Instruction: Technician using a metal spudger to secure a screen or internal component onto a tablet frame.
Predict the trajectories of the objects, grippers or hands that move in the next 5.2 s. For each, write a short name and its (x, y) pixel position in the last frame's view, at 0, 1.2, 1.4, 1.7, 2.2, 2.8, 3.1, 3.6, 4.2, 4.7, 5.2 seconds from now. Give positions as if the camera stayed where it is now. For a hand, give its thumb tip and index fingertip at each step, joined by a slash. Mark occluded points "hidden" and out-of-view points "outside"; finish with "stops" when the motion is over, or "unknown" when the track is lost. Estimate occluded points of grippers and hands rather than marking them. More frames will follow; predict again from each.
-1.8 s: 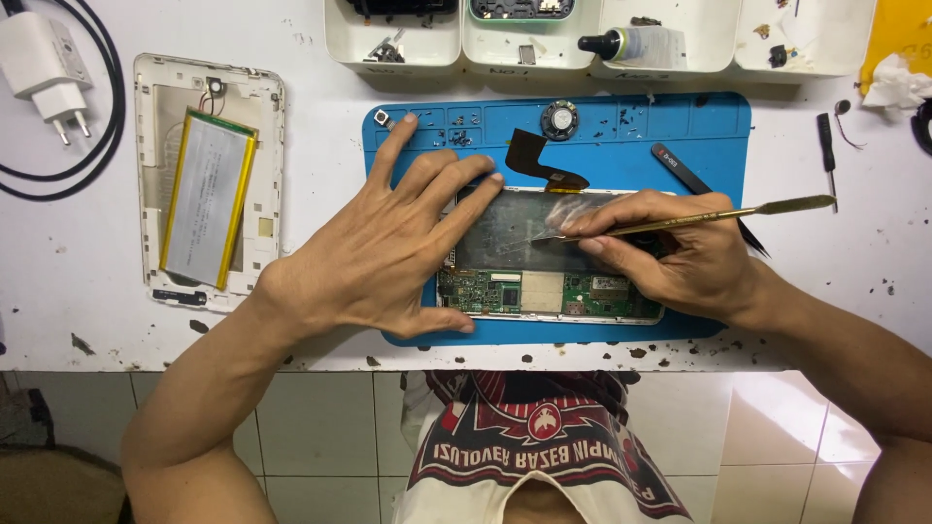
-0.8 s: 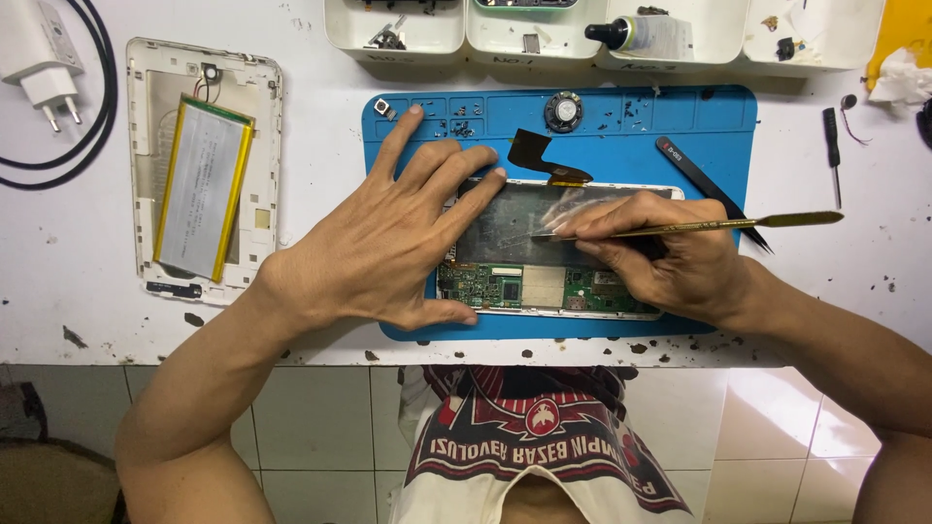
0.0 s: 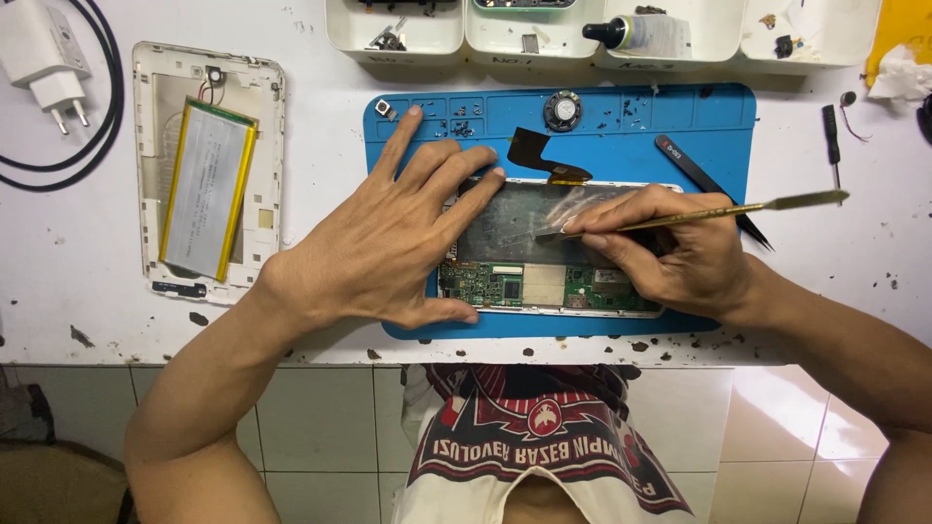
gold metal spudger: (692, 217) (684, 247) (674, 254) (682, 244) (678, 251) (685, 240) (683, 245) (696, 189) (682, 219) (686, 191) (685, 198)
right hand: (582, 246)/(587, 227) (577, 262)/(579, 243) (575, 264)/(576, 249) (575, 265)/(580, 244) (575, 263)/(578, 248) (581, 255)/(587, 235) (577, 258)/(582, 241) (592, 224)/(600, 208) (578, 243)/(594, 227) (584, 225)/(599, 213) (583, 228)/(601, 214)

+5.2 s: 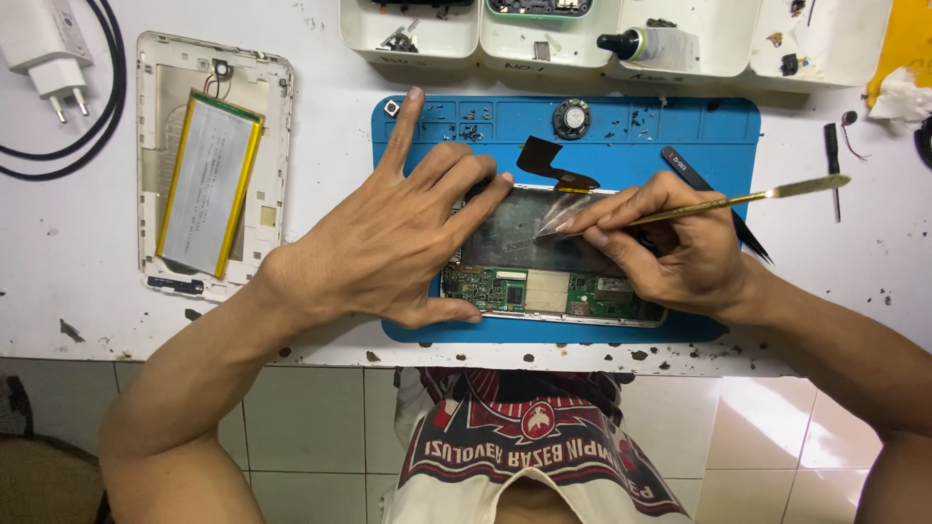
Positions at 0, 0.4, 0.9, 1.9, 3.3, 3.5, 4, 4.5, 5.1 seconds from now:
gold metal spudger: (692, 210) (692, 208) (690, 210) (691, 216) (687, 225) (692, 220) (689, 230) stops
right hand: (588, 235)/(608, 222) (589, 234)/(608, 222) (587, 236)/(604, 226) (585, 243)/(602, 231) (587, 248)/(601, 233) (588, 243)/(606, 229) (583, 249)/(599, 238) stops

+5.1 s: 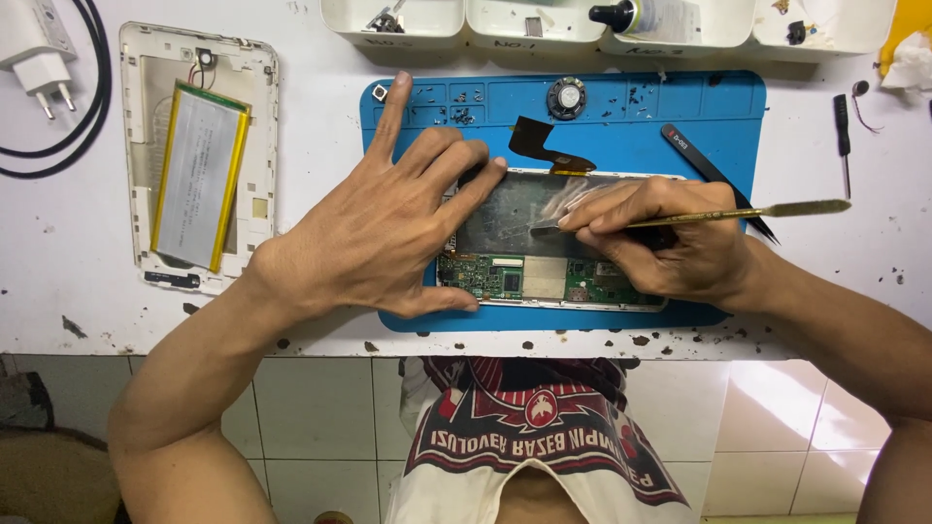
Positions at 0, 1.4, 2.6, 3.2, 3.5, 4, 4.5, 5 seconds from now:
gold metal spudger: (690, 218) (695, 190) (692, 187) (688, 186) (740, 159) (714, 178) (714, 183) (767, 156)
right hand: (580, 241)/(597, 226) (585, 224)/(606, 211) (584, 222)/(601, 208) (589, 217)/(603, 200) (632, 196)/(649, 179) (605, 219)/(618, 205) (607, 216)/(626, 204) (646, 212)/(635, 190)

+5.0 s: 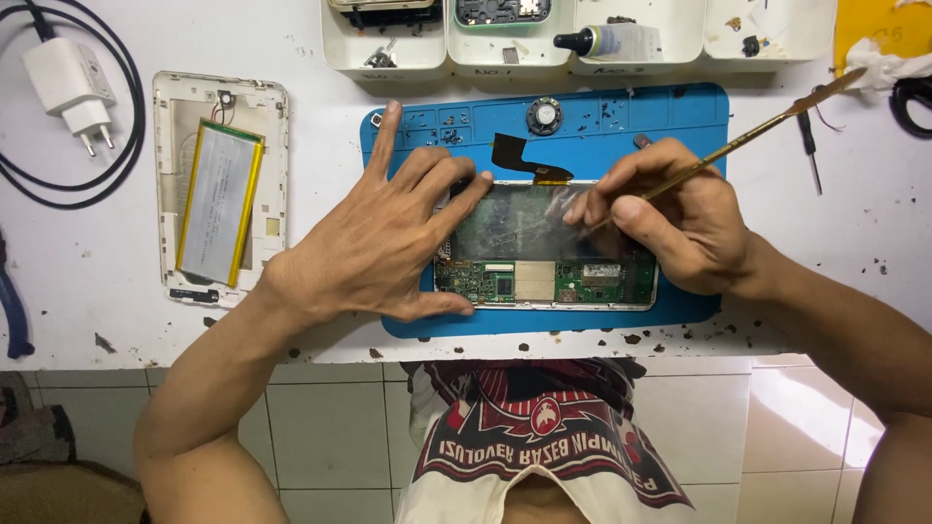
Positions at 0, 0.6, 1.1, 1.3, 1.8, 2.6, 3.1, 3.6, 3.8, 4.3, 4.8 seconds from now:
gold metal spudger: (719, 154) (605, 268) (620, 270) (769, 224) (670, 220) (655, 236) (672, 204) (643, 218) (656, 230) (651, 217) (650, 207)
left hand: (480, 315)/(490, 176) (479, 314)/(488, 175) (479, 315)/(488, 175) (478, 314)/(489, 175) (479, 315)/(490, 175) (479, 314)/(488, 175) (479, 315)/(489, 177) (477, 316)/(486, 176) (477, 316)/(486, 174) (470, 331)/(498, 185) (470, 329)/(492, 191)
right hand: (618, 211)/(607, 192) (554, 290)/(533, 232) (577, 285)/(551, 239) (736, 214)/(619, 213) (587, 226)/(569, 224) (566, 246)/(570, 232) (580, 222)/(580, 207) (554, 238)/(550, 228) (558, 243)/(562, 230) (565, 229)/(554, 222) (564, 223)/(558, 216)

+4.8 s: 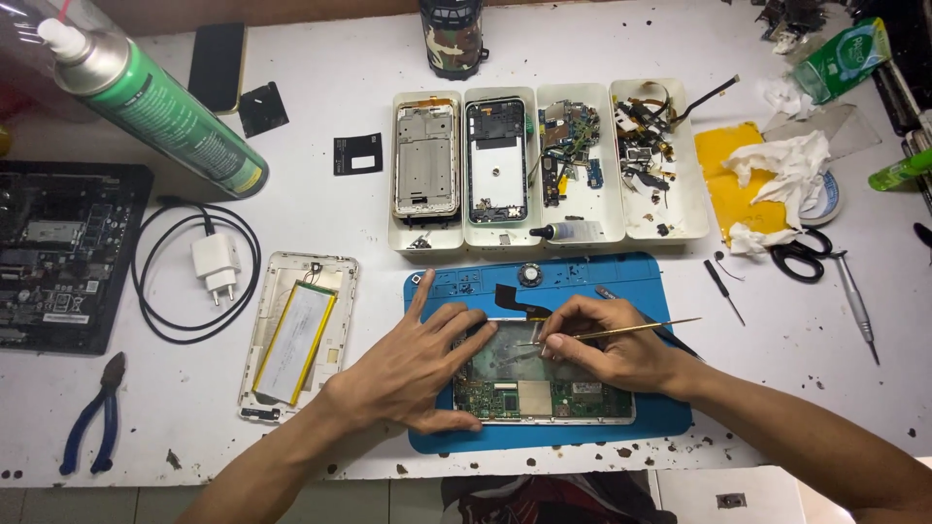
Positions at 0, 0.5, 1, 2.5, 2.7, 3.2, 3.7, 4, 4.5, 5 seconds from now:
gold metal spudger: (609, 332) (617, 340) (618, 345) (620, 363) (619, 365) (613, 369) stops
left hand: (485, 433)/(498, 324) (483, 431)/(496, 324) (480, 431)/(496, 322) (473, 429)/(491, 320) stops
right hand: (550, 345)/(545, 340) (555, 353)/(556, 349) (552, 361)/(562, 351) (551, 368)/(559, 357) (547, 373)/(560, 366) stops

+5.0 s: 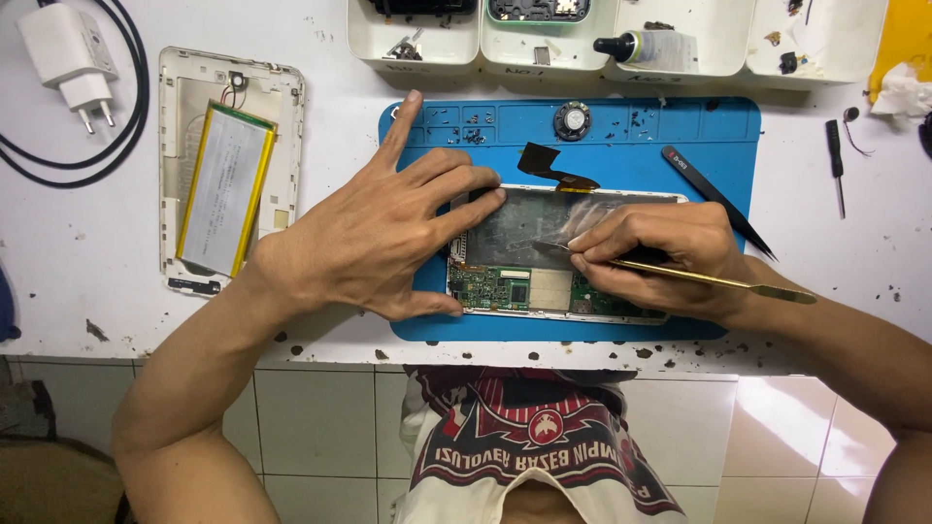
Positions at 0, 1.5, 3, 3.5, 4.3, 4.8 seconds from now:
gold metal spudger: (674, 272) (684, 260) (681, 256) (679, 248) (685, 261) (689, 258)
left hand: (462, 323)/(503, 196) (464, 322)/(504, 196) (464, 323)/(504, 196) (468, 322)/(507, 197) (512, 323)/(497, 286) (513, 314)/(505, 275)
right hand: (573, 276)/(589, 265) (575, 263)/(601, 256) (575, 260)/(600, 254) (577, 257)/(595, 249) stops

